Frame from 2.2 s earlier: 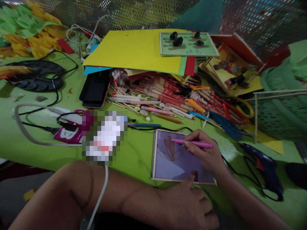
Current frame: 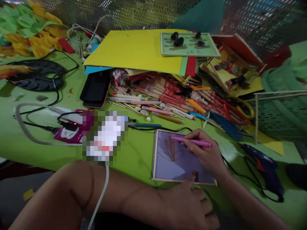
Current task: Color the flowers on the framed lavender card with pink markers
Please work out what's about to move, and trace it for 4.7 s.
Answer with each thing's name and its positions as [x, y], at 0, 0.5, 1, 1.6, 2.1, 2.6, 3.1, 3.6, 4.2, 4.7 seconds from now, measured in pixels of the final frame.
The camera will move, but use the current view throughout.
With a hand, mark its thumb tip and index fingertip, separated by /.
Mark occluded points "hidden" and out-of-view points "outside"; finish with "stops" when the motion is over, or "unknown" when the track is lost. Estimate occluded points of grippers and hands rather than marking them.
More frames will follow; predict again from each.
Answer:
pink marker: [191, 142] [191, 142] [191, 141] [191, 142] [191, 142] [191, 142] [190, 141] [193, 140] [191, 142] [217, 139]
right hand: [184, 139]/[186, 140] [183, 139]/[186, 140] [184, 139]/[186, 139] [183, 139]/[186, 140] [183, 141]/[186, 141] [184, 140]/[186, 140] [182, 139]/[184, 139] [185, 138]/[188, 139] [184, 140]/[187, 141] [210, 135]/[212, 135]

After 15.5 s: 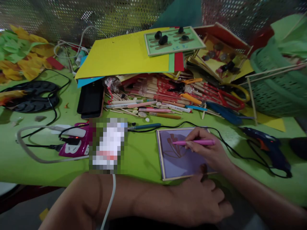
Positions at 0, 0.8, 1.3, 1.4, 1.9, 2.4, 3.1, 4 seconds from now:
pink marker: [193, 142] [192, 144] [193, 144] [194, 144] [196, 147] [199, 148] [195, 145] [192, 143]
right hand: [185, 141]/[187, 143] [184, 142]/[186, 144] [185, 143]/[187, 145] [185, 143]/[188, 146] [187, 145]/[190, 148] [189, 148]/[193, 150] [186, 143]/[189, 146] [183, 141]/[185, 143]

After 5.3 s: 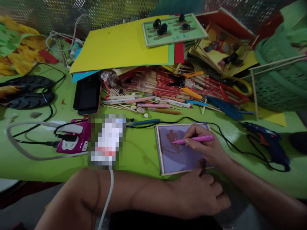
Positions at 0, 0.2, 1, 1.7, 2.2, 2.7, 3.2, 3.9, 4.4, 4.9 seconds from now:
pink marker: [193, 140] [193, 141] [194, 142] [196, 143] [197, 143] [198, 144] [196, 143] [215, 151] [209, 162] [205, 162]
left hand: [217, 198]/[220, 196] [217, 198]/[220, 196] [217, 199]/[221, 196] [216, 199]/[219, 196] [216, 199]/[220, 196] [216, 199]/[219, 196] [216, 199]/[219, 196] [209, 199]/[216, 198] [212, 202]/[217, 198] [213, 200]/[215, 195]
right hand: [183, 138]/[188, 142] [184, 139]/[188, 142] [185, 141]/[189, 144] [186, 142]/[191, 145] [187, 142]/[191, 146] [187, 143]/[192, 147] [186, 142]/[190, 145] [212, 152]/[207, 145] [204, 160]/[204, 160] [201, 161]/[200, 161]

